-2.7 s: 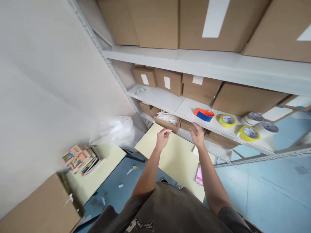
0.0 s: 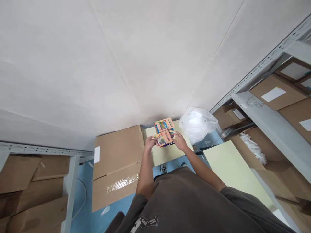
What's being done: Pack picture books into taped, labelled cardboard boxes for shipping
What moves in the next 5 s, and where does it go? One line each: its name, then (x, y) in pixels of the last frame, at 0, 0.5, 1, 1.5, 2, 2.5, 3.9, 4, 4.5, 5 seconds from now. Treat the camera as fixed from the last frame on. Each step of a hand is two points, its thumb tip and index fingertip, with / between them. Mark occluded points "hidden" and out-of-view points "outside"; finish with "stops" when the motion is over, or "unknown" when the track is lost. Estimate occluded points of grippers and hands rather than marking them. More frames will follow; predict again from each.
small pink picture book: (164, 138) (195, 130) (271, 170) outside (310, 182) outside (294, 185) (281, 177) (231, 154) (227, 148)
left hand: (160, 136)/(156, 138) (191, 134)/(185, 132) (268, 168)/(260, 162) (310, 194)/(305, 183) outside/(308, 176) outside (283, 179)/(285, 172) (271, 172)/(273, 167) (226, 151)/(227, 149) (217, 151)/(223, 151)
right hand: (173, 138)/(172, 133) (202, 135)/(202, 133) (297, 183)/(286, 175) outside outside outside (308, 201)/(306, 195) (291, 190)/(288, 186) (231, 160)/(231, 158) (223, 156)/(223, 151)

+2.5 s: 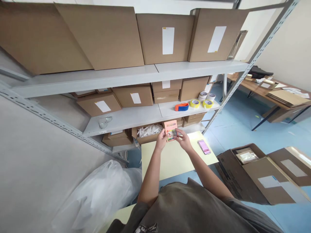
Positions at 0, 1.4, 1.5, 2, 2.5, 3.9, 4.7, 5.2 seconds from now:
small pink picture book: (171, 129) (174, 135) (170, 137) (156, 152) (152, 151) (148, 149) stops
left hand: (172, 133)/(170, 128) (171, 140)/(167, 134) (167, 142)/(164, 137) (153, 158)/(152, 154) (153, 164)/(154, 156) (162, 138)/(163, 135) (177, 124)/(176, 121) (170, 127)/(169, 126)
right hand: (174, 137)/(174, 130) (181, 138)/(179, 135) (177, 140)/(175, 137) (161, 155)/(160, 153) (158, 160)/(154, 156) (178, 137)/(177, 136) (184, 108)/(181, 105) (186, 115)/(185, 112)

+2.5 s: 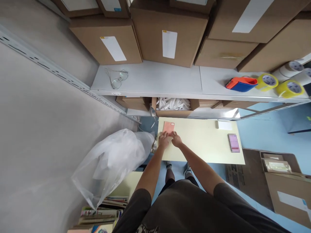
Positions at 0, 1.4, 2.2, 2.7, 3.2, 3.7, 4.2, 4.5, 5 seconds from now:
orange and blue tape dispenser: (242, 83) (242, 83) (237, 82) (239, 94) (224, 137) (219, 146) (223, 148) stops
left hand: (167, 142)/(169, 133) (192, 125)/(194, 120) (227, 114)/(224, 108) (216, 118)/(211, 113) (218, 135)/(216, 132) (219, 149)/(216, 145) (186, 152)/(184, 145) (144, 170)/(143, 163) (110, 172)/(108, 167)
right hand: (173, 140)/(169, 134) (217, 132)/(214, 128) (243, 88)/(239, 80) (241, 101)/(241, 95) (230, 145)/(227, 140) (223, 153)/(220, 147) (215, 135)/(211, 127) (175, 141)/(169, 134) (120, 158)/(116, 154)

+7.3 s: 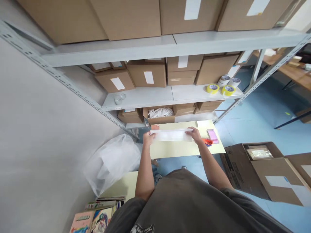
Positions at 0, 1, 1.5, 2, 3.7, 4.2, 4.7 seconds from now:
small pink picture book: (155, 127) (155, 127) (155, 127) (155, 127) (150, 131) (159, 128) (168, 141)
white foam wrapping sheet: (171, 135) (173, 141) (175, 142) (180, 145) stops
left hand: (156, 133)/(155, 134) (162, 137)/(161, 136) unknown
right hand: (185, 132)/(187, 131) (184, 135)/(184, 139) (188, 137)/(188, 142) unknown

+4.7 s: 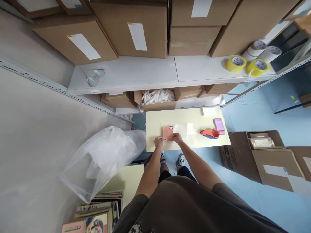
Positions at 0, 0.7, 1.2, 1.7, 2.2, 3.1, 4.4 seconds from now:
small pink picture book: (168, 133) (168, 134) (171, 133) (178, 134) (179, 135) (189, 130) (149, 121)
white foam wrapping sheet: (183, 133) (181, 134) (182, 132) (182, 133) (182, 134) (189, 129) (150, 122)
left hand: (163, 139)/(164, 137) (165, 138)/(164, 137) (170, 137)/(170, 137) (176, 140)/(176, 136) (177, 139)/(173, 137) (193, 138)/(192, 136) (152, 129)/(152, 122)
right hand: (171, 138)/(172, 137) (170, 144)/(167, 137) (169, 133)/(169, 133) (182, 134)/(182, 133) (185, 136)/(185, 134) (196, 134)/(193, 134) (155, 125)/(154, 122)

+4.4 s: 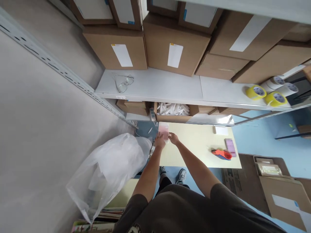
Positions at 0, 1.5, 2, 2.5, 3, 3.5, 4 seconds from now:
small pink picture book: (163, 132) (170, 139) stops
white foam wrapping sheet: (163, 132) (170, 139) stops
left hand: (165, 140)/(165, 133) outside outside outside outside outside outside
right hand: (168, 136)/(167, 133) outside outside outside outside outside outside

